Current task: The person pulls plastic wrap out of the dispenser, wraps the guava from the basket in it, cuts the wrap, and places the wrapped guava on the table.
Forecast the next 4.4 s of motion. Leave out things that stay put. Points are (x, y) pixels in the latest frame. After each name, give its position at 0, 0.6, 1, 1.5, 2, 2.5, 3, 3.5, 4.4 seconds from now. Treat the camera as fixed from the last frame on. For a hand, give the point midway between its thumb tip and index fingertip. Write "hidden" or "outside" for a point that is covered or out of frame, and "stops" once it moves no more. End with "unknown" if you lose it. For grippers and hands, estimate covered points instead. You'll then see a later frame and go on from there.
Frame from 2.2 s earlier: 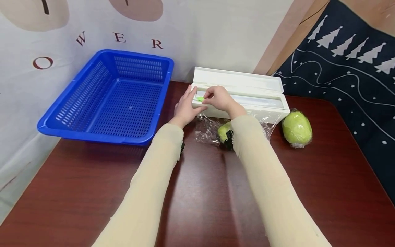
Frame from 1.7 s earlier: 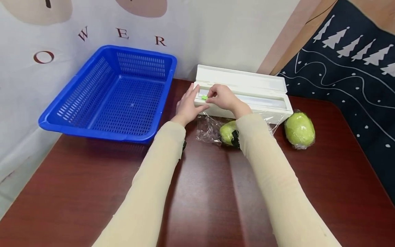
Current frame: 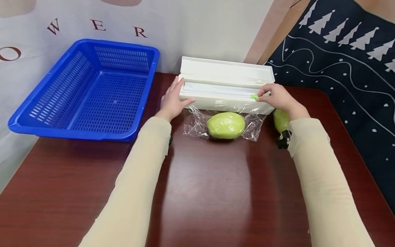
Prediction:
green cutter slider: (254, 97) (257, 97) (258, 98) (272, 98) (273, 99) (279, 99) stops
right hand: (253, 98) (256, 99) (257, 100) (270, 101) (274, 101) (298, 94) (270, 105) (227, 126) (225, 130)

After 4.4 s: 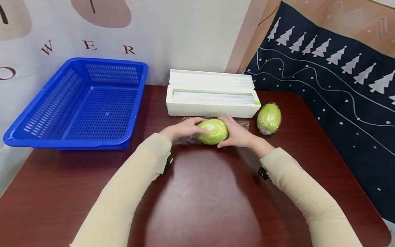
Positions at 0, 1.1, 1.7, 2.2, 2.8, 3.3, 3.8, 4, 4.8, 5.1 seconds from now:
left hand: (204, 126) (197, 125) (200, 117) (203, 126) (199, 125) (200, 119) (202, 124) (202, 125) (206, 119) (205, 118)
right hand: (212, 132) (215, 126) (215, 129) (215, 122) (218, 126) (216, 124) (217, 125) (217, 125) (235, 114) (230, 118)

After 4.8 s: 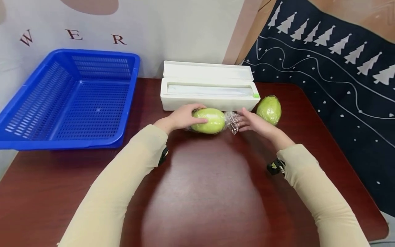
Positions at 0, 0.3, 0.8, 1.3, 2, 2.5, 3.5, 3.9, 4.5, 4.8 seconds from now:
clear plastic wrap sheet: (212, 121) (210, 120) (207, 119) (204, 119) (203, 119) (204, 117) (207, 115) (205, 118) stops
left hand: (203, 115) (202, 113) (203, 113) (189, 109) (176, 112) (188, 102) (192, 112) (193, 117) (188, 117) (189, 123)
right hand: (233, 109) (228, 113) (206, 121) (203, 121) unknown

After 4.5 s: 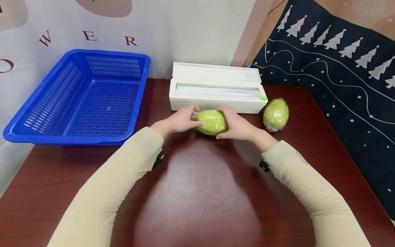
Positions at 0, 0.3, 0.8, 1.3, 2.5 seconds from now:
green guava: (212, 122) (213, 122) (214, 124) (217, 125) (258, 130)
clear plastic wrap sheet: (212, 122) (213, 122) (214, 124) (217, 125) (258, 130)
left hand: (196, 117) (196, 123) (197, 119) (198, 114) (246, 126)
right hand: (211, 122) (214, 121) (213, 120) (215, 123) (257, 131)

